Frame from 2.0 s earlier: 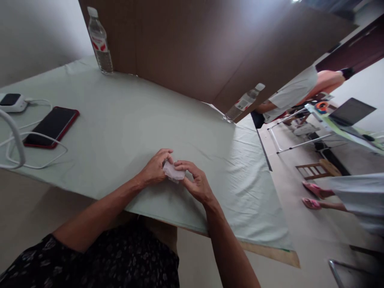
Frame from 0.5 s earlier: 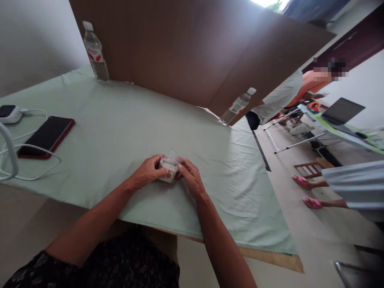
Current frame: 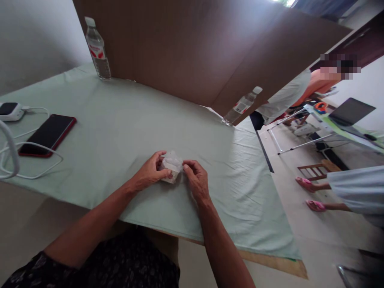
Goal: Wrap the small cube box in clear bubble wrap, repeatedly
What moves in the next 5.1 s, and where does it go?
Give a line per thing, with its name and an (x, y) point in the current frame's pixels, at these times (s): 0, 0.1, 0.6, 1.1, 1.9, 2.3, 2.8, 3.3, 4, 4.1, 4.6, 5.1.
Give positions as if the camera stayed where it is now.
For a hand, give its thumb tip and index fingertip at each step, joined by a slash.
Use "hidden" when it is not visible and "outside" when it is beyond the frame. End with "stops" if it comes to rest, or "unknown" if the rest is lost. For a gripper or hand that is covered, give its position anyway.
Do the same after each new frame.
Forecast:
clear bubble wrap sheet: (171, 168) (171, 168) (171, 169) (169, 172) (169, 172) (169, 171) (169, 171) (169, 172) (169, 176) (169, 176) (169, 174) (171, 172)
left hand: (171, 173)/(168, 154) (172, 173)/(167, 157) (171, 175)/(171, 165) (170, 177)/(172, 162) (171, 178)/(170, 168) (171, 175)/(167, 150) (171, 171)/(168, 153) (170, 171)/(169, 154) (172, 168)/(172, 164) (171, 167)/(172, 166) (170, 165)/(171, 165) (171, 167)/(172, 163)
right hand: (184, 164)/(182, 163) (182, 165)/(179, 164) (178, 165)/(176, 164) (176, 165)/(170, 165) (177, 162)/(175, 160) (176, 165)/(175, 166) (171, 173)/(172, 161) (175, 164)/(173, 162) (173, 166)/(169, 168) (172, 169)/(168, 169) (174, 182)/(169, 177) (170, 180)/(173, 161)

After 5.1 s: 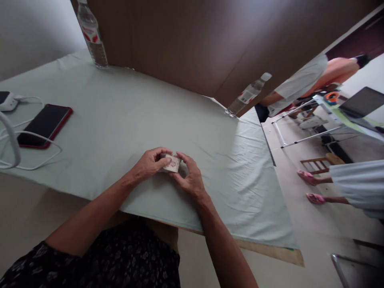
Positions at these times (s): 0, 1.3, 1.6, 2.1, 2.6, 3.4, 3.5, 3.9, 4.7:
left hand: (172, 159)/(173, 155) (153, 147)/(152, 134) (153, 147)/(153, 136) (152, 149)/(153, 137) (152, 148)/(154, 137) (150, 145)/(154, 135) (151, 146)/(154, 135) (151, 148)/(155, 137) (165, 148)/(170, 133)
right hand: (170, 172)/(174, 153) (191, 161)/(193, 151) (192, 163)/(197, 154) (261, 193)/(269, 195) (268, 201)/(274, 205) (268, 202)/(275, 206) (268, 202)/(275, 206) (271, 203)/(281, 203) (172, 161)/(173, 139)

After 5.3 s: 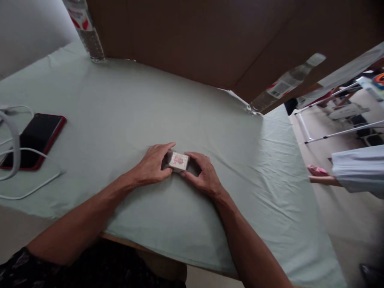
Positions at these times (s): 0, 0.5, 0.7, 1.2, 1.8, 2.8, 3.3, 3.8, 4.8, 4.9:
small cream cube box with red logo: (179, 162) (178, 164) (179, 165) (181, 170) (180, 168) (180, 168) (180, 168) (212, 159) (241, 171) (241, 171)
clear bubble wrap sheet: (178, 162) (177, 164) (177, 165) (184, 161) (184, 155) (183, 153) (176, 169) (180, 164) (180, 161) (180, 161)
left hand: (168, 168)/(176, 143) (173, 173)/(180, 147) (172, 172)/(180, 147) (181, 179)/(184, 143) (177, 163)/(180, 148) (169, 156)/(172, 138) (168, 173)/(171, 167) (170, 176)/(178, 151) (169, 184)/(174, 149) (169, 185)/(174, 149)
right hand: (180, 172)/(184, 153) (185, 168)/(184, 163) (184, 163)/(182, 163) (201, 128)/(198, 131) (187, 149)/(197, 155) (197, 160)/(197, 147) (192, 196)/(188, 196) (209, 166)/(211, 150) (193, 184)/(199, 156) (195, 185)/(200, 157)

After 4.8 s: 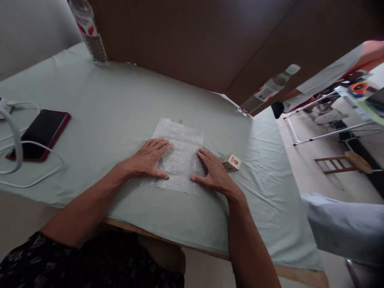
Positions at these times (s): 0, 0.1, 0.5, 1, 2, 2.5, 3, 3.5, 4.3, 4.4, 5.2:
small cream cube box with red logo: (232, 163) (232, 163) (232, 163) (229, 163) (178, 157) (177, 157) (178, 155) (177, 161) (175, 163) stops
clear bubble wrap sheet: (177, 156) (177, 156) (176, 156) (175, 156) (175, 156) (174, 154) (179, 144) (178, 146) (177, 147) (176, 147) (173, 149)
left hand: (167, 176)/(172, 145) (167, 177)/(172, 145) (168, 166)/(172, 144) (165, 164)/(170, 144) (162, 164)/(169, 143) (160, 160)/(169, 145) (173, 165)/(171, 153) (173, 156)/(167, 159) (171, 158)/(166, 158) (167, 157)/(164, 156) (157, 156)/(144, 157)
right hand: (189, 177)/(195, 152) (191, 177)/(195, 153) (189, 174)/(190, 156) (226, 162)/(232, 150) (178, 164)/(177, 148) (178, 191)/(175, 183) (186, 157)/(186, 160) (181, 158)/(183, 161) (172, 169)/(171, 167) (170, 169)/(168, 165) (166, 167)/(168, 163)

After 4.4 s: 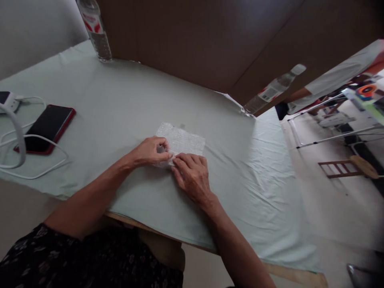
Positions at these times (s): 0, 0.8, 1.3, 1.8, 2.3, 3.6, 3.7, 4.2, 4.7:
small cream cube box with red logo: (176, 160) (175, 160) (174, 160) (181, 161) (182, 163) (179, 162) (178, 163) (179, 164) (182, 166)
clear bubble wrap sheet: (179, 145) (175, 146) (181, 145) (188, 152) (188, 152) (181, 153) (181, 153) (181, 151) (183, 161)
left hand: (169, 154)/(166, 153) (159, 153)/(147, 154) (171, 150)/(163, 153) (176, 163)/(178, 160) (178, 165)/(180, 160) (177, 165)/(183, 146) (177, 166)/(185, 148) (178, 166)/(182, 160) (180, 165)/(178, 142)
right hand: (172, 166)/(171, 162) (168, 164)/(170, 160) (169, 165)/(171, 156) (196, 162)/(196, 162) (192, 164)/(204, 151) (195, 154)/(199, 146) (189, 152)/(194, 145) (179, 144)/(183, 147) (183, 161)/(179, 162)

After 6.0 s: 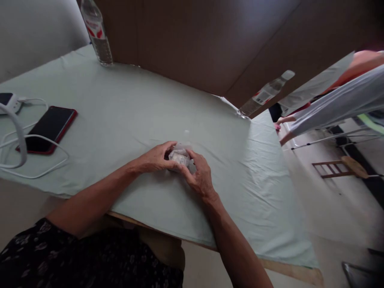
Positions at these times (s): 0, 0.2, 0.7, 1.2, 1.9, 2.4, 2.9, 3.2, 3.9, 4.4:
small cream cube box with red logo: (179, 161) (179, 161) (178, 163) (178, 162) (177, 169) (178, 168) (176, 166) (175, 165) (181, 160) (180, 161)
clear bubble wrap sheet: (179, 158) (180, 158) (179, 161) (178, 160) (177, 165) (176, 166) (175, 166) (174, 166) (179, 160) (179, 161)
left hand: (180, 165)/(182, 149) (179, 167)/(181, 145) (178, 166)/(178, 159) (179, 163)/(177, 160) (176, 164)/(184, 152) (178, 160)/(181, 155) (175, 159)/(179, 156) (175, 153)/(177, 151) (176, 156)/(181, 151) (174, 156)/(178, 153)
right hand: (179, 165)/(183, 150) (176, 167)/(180, 151) (176, 169)/(176, 154) (175, 167)/(187, 140) (189, 151)/(189, 142) (184, 159)/(181, 154) (187, 169)/(184, 173) (181, 171)/(185, 151) (179, 168)/(186, 149) (179, 168)/(185, 150)

